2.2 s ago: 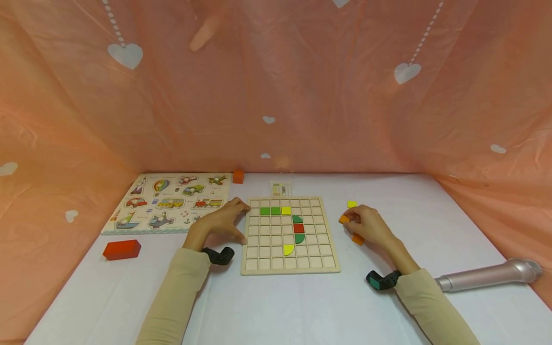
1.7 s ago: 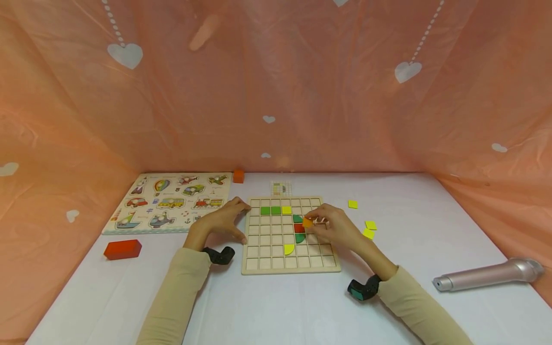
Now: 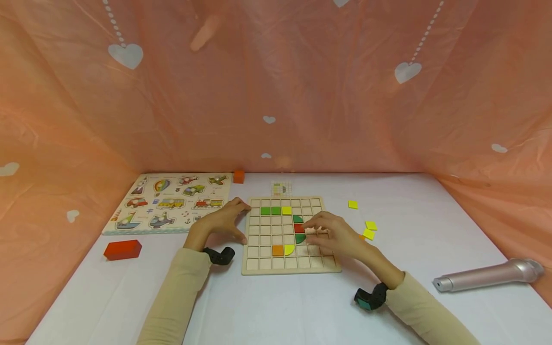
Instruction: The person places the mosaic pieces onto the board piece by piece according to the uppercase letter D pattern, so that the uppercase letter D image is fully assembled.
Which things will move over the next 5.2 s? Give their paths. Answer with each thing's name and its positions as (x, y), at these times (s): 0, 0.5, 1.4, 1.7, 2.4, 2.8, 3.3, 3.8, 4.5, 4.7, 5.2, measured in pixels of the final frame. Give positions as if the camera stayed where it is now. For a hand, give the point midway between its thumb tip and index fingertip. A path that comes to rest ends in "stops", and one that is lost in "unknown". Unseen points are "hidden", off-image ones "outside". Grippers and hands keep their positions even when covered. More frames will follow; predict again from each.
orange square tile: hidden hidden (357, 237) (356, 237) (310, 234) (278, 243) (267, 252) stops
right hand: (303, 236) (341, 232) (352, 242) (352, 239) (305, 237) (273, 244) (261, 255) (260, 255) (261, 251) (270, 233) (321, 203)

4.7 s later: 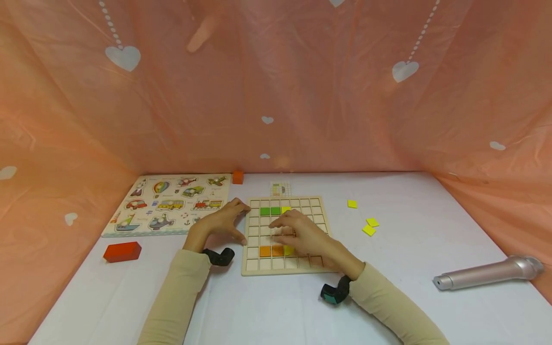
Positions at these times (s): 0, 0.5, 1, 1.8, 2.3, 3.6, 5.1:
yellow square tile: (352, 204) (352, 204) (352, 204) (351, 206) (329, 204) (263, 241) (265, 240)
right hand: (270, 234) (321, 203) (341, 201) (345, 206) (323, 204) (259, 242) (335, 202)

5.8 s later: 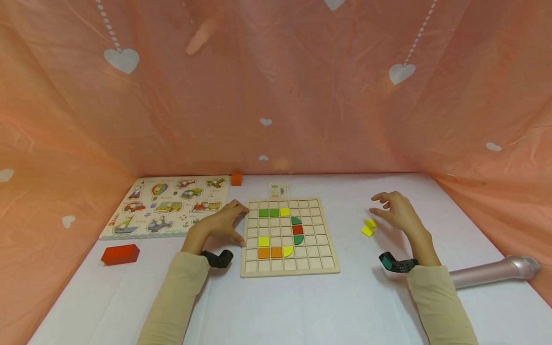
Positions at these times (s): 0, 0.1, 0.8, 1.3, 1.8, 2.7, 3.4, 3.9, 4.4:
yellow square tile: (370, 223) (370, 223) (372, 219) (353, 211) (302, 210) (264, 231) stops
right hand: (368, 206) (368, 214) (368, 221) (351, 213) (298, 213) (260, 233) (268, 222) (309, 215) (339, 215)

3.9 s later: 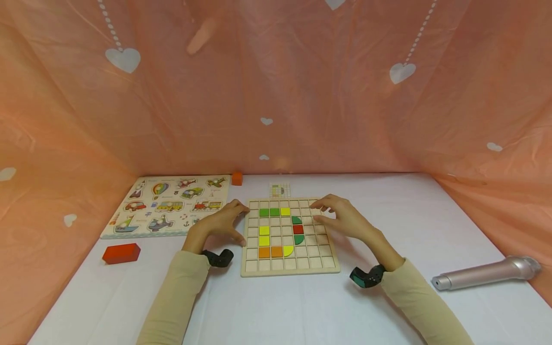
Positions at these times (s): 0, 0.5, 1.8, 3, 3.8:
yellow square tile: (367, 231) (367, 231) (359, 229) (343, 241) (280, 210)
right hand: (310, 214) (340, 214) (356, 230) (339, 242) (276, 211)

